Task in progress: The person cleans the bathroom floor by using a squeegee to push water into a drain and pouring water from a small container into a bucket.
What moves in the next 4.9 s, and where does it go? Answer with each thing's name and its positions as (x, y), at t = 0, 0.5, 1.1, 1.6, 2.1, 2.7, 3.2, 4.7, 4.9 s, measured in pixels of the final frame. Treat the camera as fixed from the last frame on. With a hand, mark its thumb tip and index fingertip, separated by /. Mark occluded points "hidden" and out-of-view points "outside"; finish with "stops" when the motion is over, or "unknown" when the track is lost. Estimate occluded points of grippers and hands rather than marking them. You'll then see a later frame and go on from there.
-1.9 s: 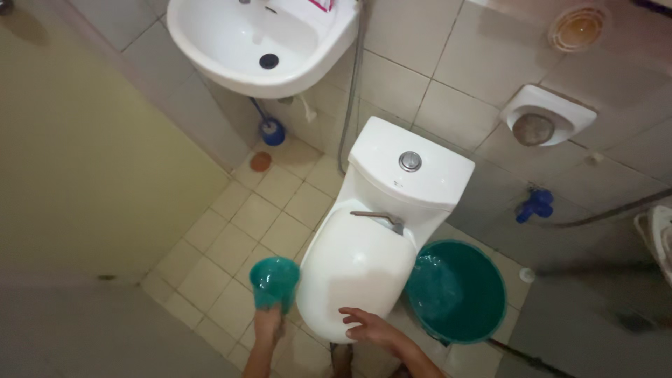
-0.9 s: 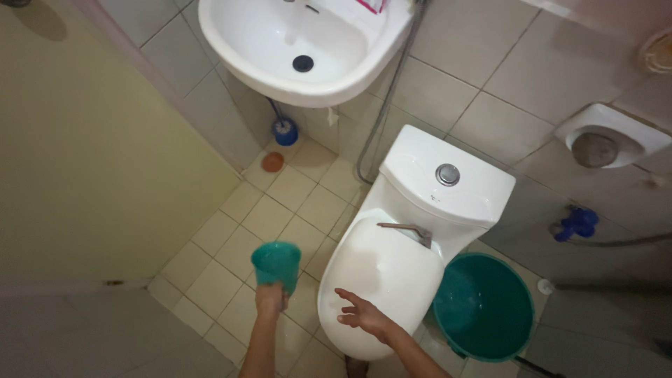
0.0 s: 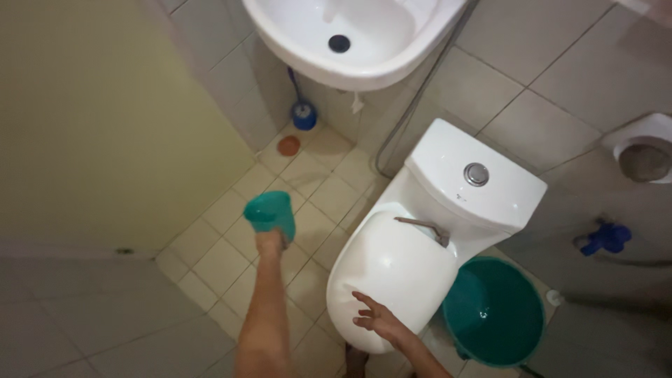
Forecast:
teal plastic water dipper: (270, 214) (214, 317) (306, 322) (301, 338) outside outside outside (544, 333) (530, 336)
long squeegee with yellow grip: (529, 372) (529, 372) (529, 372) (529, 372) (529, 372) (529, 372) (529, 372) outside outside
left hand: (276, 230)/(275, 225) (223, 311)/(224, 311) (314, 336)/(310, 344) (311, 355)/(313, 360) outside outside outside (528, 346)/(520, 343) (516, 345)/(510, 346)
right hand: (354, 321)/(353, 294) (353, 349)/(349, 318) outside/(401, 368) outside/(435, 375) outside outside outside outside outside

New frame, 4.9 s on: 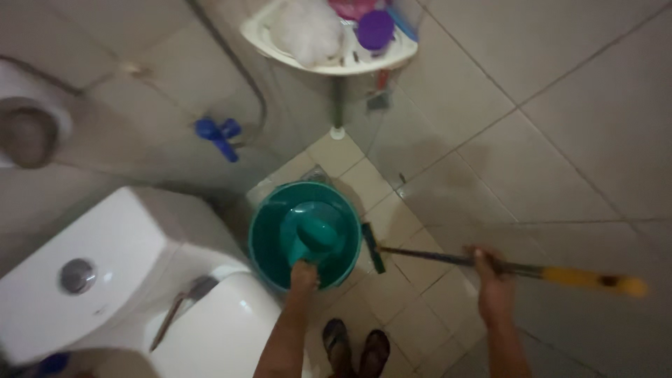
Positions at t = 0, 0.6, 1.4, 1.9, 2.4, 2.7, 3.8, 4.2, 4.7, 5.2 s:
teal plastic water dipper: (313, 239) (317, 235) (336, 252) (453, 369) outside outside (458, 352) outside outside outside
long squeegee with yellow grip: (502, 268) (529, 310) (602, 357) stops
left hand: (315, 261)/(315, 266) (329, 246)/(327, 253) (327, 288)/(323, 285) outside outside outside outside outside/(425, 372) outside outside
right hand: (479, 250)/(472, 246) (549, 313)/(546, 308) (460, 326)/(453, 321) (487, 377)/(480, 370) outside outside (431, 359)/(416, 342) outside outside outside

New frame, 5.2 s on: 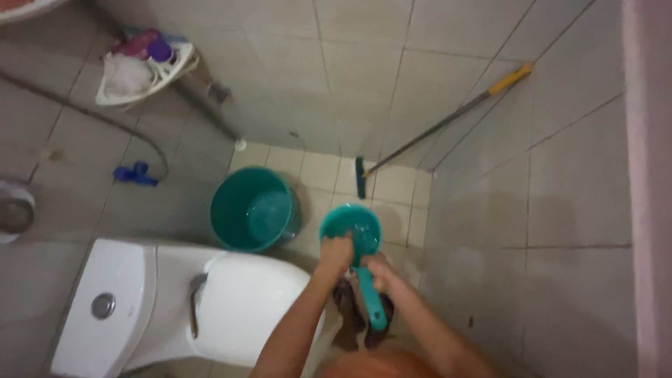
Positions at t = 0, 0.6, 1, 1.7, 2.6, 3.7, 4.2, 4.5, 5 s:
teal plastic water dipper: (353, 235) (360, 253) (368, 290) (314, 250) (359, 308) outside (367, 332) (362, 330) (306, 281)
left hand: (348, 253)/(347, 241) (338, 300)/(342, 292) (357, 319)/(352, 313) (318, 303)/(313, 296) (346, 329)/(353, 334) outside outside outside (278, 341)/(281, 337)
right hand: (359, 261)/(355, 260) (345, 274)/(336, 274) (372, 306)/(362, 310) (389, 348)/(386, 340) outside/(399, 374) outside outside outside (309, 362)/(311, 352)

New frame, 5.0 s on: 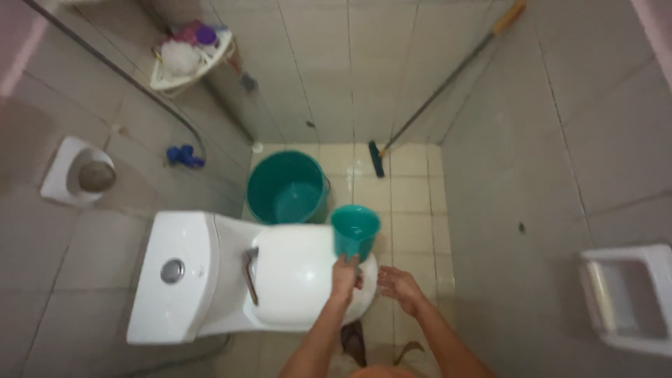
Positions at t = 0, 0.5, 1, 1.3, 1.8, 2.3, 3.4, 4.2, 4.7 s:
teal plastic water dipper: (355, 231) (290, 204) (289, 204) (298, 205) (301, 199) stops
long squeegee with yellow grip: (452, 78) (452, 78) (452, 78) (452, 78) (480, 72) (361, 123) (350, 347) outside outside
left hand: (356, 257)/(356, 258) (294, 200)/(296, 203) (289, 183)/(297, 181) (291, 175)/(297, 175) (357, 151)/(356, 151) (369, 93)/(364, 85) (330, 367)/(327, 357) outside outside
right hand: (387, 272)/(383, 270) (375, 218)/(371, 219) (413, 146)/(411, 149) (468, 87)/(468, 93) (489, 49)/(491, 51) (347, 132)/(345, 126) (342, 373)/(338, 370) outside outside

